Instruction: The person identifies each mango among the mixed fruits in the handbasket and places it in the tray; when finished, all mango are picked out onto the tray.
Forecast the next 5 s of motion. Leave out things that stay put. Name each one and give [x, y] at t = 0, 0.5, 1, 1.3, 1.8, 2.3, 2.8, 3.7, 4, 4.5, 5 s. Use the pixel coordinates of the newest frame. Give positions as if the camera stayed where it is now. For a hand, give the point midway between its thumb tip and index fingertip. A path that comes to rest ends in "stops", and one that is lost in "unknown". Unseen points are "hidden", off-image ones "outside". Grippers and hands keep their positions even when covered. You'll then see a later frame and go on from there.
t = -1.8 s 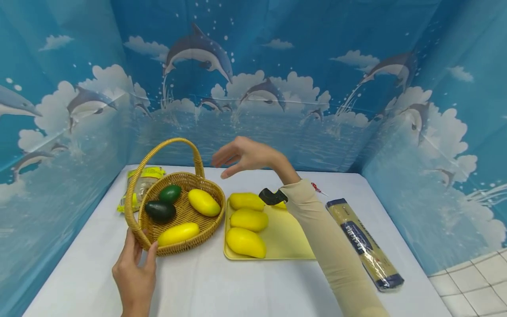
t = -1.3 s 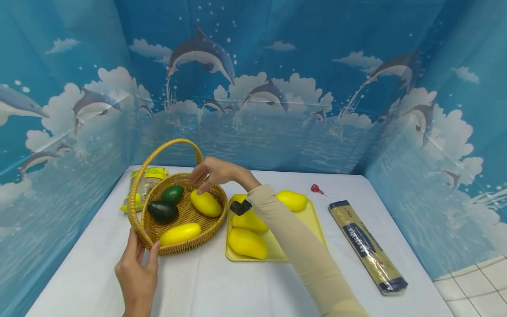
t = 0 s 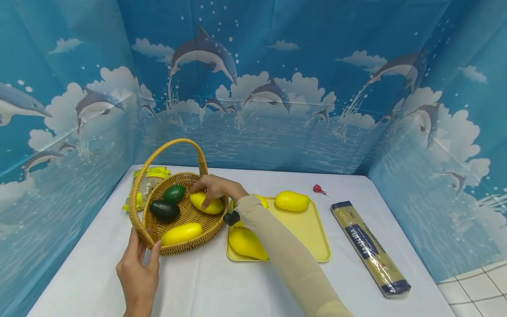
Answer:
yellow mango: [207, 203] [202, 200] [204, 197] [210, 199] [239, 213] [273, 220] [291, 227] [295, 226] stops
right hand: [203, 200] [201, 194] [202, 192] [209, 195] [240, 208] [277, 215] [296, 222] [299, 224] [298, 224] [302, 222] [304, 219]

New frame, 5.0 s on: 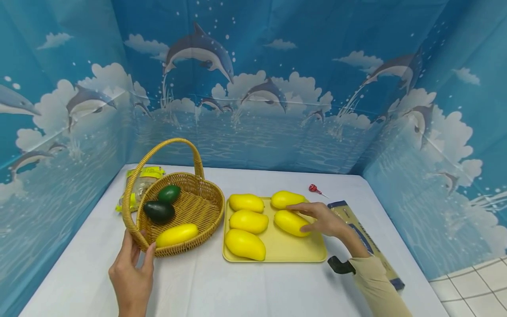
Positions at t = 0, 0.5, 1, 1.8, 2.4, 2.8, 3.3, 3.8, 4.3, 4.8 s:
yellow mango: [177, 235] [177, 235] [177, 235] [177, 235] [177, 235] [177, 235] [176, 235] [175, 234] [183, 220] [205, 214]
right hand: [301, 219] [299, 216] [290, 209] [211, 188] [184, 208] [182, 220] [179, 229] [180, 229] [188, 215] [211, 210]

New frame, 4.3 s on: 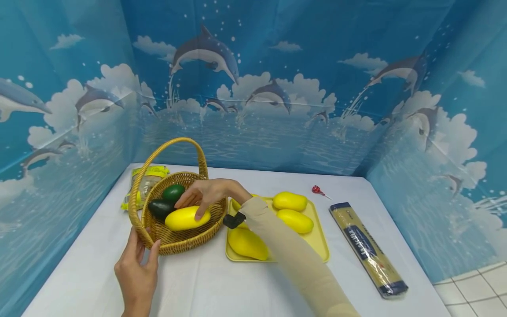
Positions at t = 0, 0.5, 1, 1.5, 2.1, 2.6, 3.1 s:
yellow mango: [188, 218] [210, 212] [253, 220] [285, 232] [296, 243] stops
right hand: [192, 214] [215, 208] [260, 218] [291, 232] [302, 246] stops

